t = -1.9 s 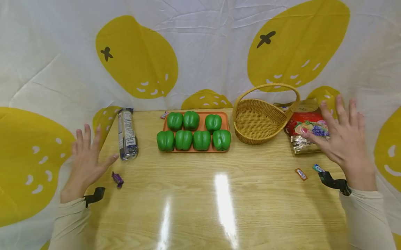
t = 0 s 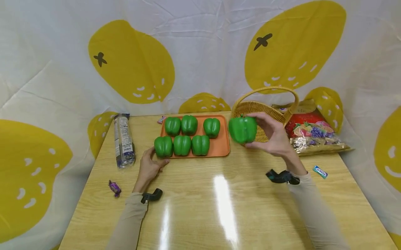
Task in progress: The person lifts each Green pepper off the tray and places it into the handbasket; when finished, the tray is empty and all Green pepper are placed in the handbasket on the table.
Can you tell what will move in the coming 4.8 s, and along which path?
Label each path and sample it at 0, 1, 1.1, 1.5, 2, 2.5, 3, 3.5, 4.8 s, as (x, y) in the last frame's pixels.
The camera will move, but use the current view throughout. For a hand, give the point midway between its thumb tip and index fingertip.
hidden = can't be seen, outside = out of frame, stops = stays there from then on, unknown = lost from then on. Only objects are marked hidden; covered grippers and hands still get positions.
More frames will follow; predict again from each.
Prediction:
green bell pepper: (242, 130) (247, 114) (247, 114) (244, 116) stops
green bell pepper: (200, 145) (200, 145) (200, 145) (200, 145) (200, 145) (201, 146) (249, 120) (264, 110) (261, 116)
right hand: (247, 132) (250, 114) (249, 115) (250, 111) (210, 145) (200, 147) (251, 122) (264, 109) (261, 116)

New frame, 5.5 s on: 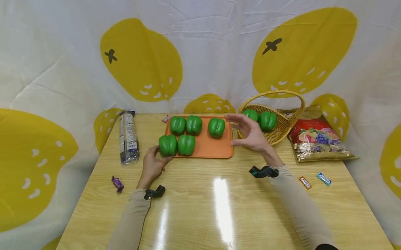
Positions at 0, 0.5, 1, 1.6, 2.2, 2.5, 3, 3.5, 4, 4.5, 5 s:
green bell pepper: (216, 127) (218, 126) (216, 132) (258, 124) (254, 130) stops
green bell pepper: (186, 144) (186, 144) (186, 144) (186, 144) (186, 144) (186, 144) (186, 144) (186, 144) (186, 144) (187, 145) (231, 129)
right hand: (230, 130) (215, 124) (212, 132) (257, 126) (252, 131) (250, 133) (252, 133) (239, 129) (186, 146) (186, 147) (234, 130)

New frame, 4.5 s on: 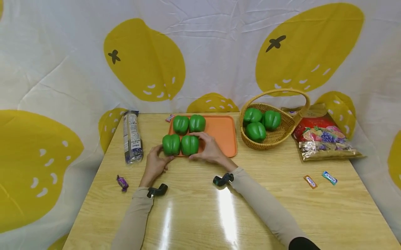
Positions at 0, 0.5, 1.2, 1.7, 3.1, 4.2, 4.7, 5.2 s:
green bell pepper: (190, 144) (234, 128) (279, 125) (274, 130) stops
green bell pepper: (171, 144) (171, 144) (171, 144) (171, 144) (171, 144) (221, 132) (273, 113) (275, 107)
right hand: (189, 147) (237, 129) (281, 126) (278, 130) (178, 145) (223, 134) (277, 114) (277, 107)

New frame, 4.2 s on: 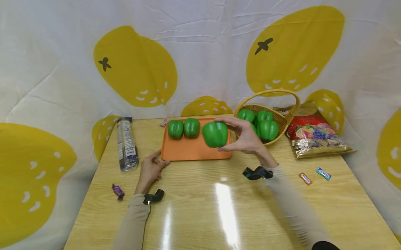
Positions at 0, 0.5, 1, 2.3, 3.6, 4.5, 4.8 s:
green bell pepper: (215, 134) (266, 114) (268, 108) (276, 110) stops
green bell pepper: (192, 128) (192, 128) (192, 128) (192, 128) (193, 129) (258, 115) (255, 113)
right hand: (217, 136) (269, 114) (269, 107) (272, 113) (190, 129) (263, 116) (258, 113)

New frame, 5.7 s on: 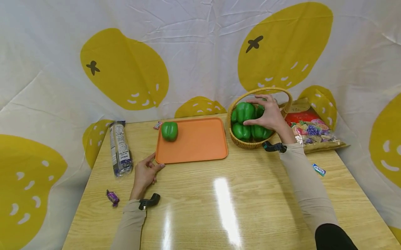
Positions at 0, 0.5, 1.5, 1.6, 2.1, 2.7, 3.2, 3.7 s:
green bell pepper: (169, 131) (169, 131) (169, 131) (169, 131) (169, 130) (185, 138) (252, 124) (249, 130)
right hand: (247, 112) (246, 112) (191, 140) (185, 137) (168, 131) (186, 139) (258, 126) (253, 132)

